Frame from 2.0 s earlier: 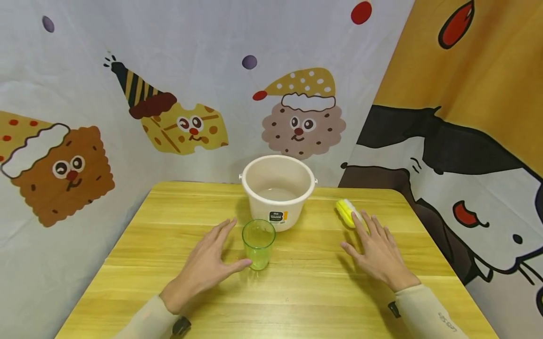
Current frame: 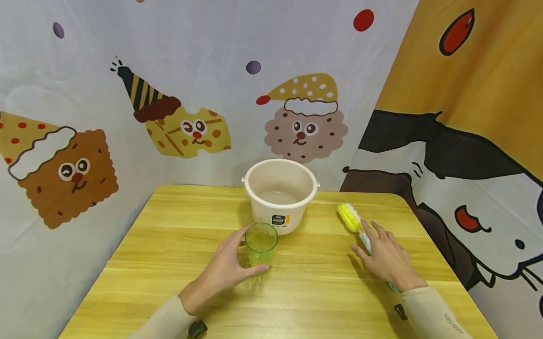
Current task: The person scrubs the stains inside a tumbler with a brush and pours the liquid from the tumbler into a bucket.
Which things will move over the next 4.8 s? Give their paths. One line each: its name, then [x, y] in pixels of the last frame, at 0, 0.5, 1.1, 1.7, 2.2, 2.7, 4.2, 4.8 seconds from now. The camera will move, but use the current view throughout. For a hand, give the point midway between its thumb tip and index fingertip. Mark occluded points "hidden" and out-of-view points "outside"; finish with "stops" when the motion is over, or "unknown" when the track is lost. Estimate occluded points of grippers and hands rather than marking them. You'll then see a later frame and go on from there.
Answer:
right hand: [358, 234] [359, 238] [365, 243] [366, 244] [366, 245] [366, 245] [366, 245] [367, 241]

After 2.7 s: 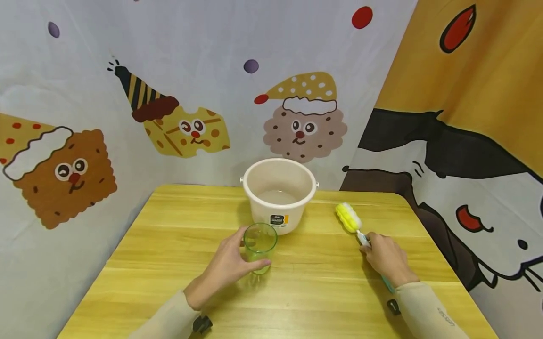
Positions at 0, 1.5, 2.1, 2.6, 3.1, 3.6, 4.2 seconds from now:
yellow sponge brush with blue handle: [361, 237] [362, 239] [361, 235] [361, 233] [360, 229] [359, 224] [351, 222]
right hand: [366, 245] [366, 245] [367, 241] [366, 237] [364, 233] [365, 227] [357, 224]

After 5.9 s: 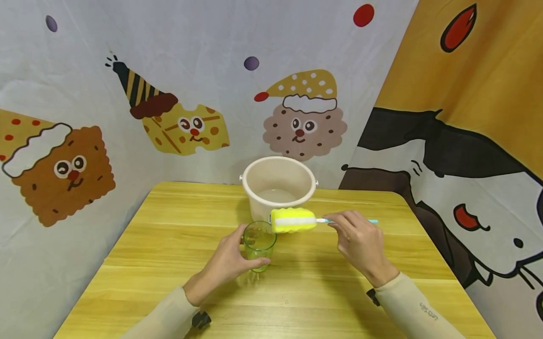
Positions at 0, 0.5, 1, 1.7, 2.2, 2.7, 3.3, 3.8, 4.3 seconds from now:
yellow sponge brush with blue handle: [323, 220] [318, 220] [313, 217] [304, 214] [295, 213] [284, 211] [271, 215] [269, 222] [268, 225]
right hand: [331, 221] [327, 217] [328, 215] [313, 209] [300, 207] [288, 208] [274, 215] [272, 223] [270, 225]

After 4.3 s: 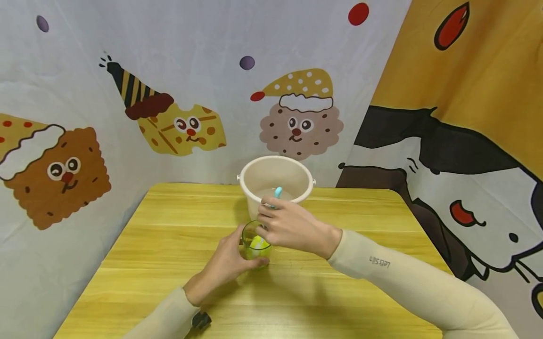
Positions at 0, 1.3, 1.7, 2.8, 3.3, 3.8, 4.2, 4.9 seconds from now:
yellow sponge brush with blue handle: [266, 224] [267, 226] [267, 226] [269, 215] [266, 213] [266, 209] [269, 209] [271, 209]
right hand: [268, 225] [265, 229] [266, 228] [271, 219] [267, 219] [269, 213] [270, 213] [272, 216]

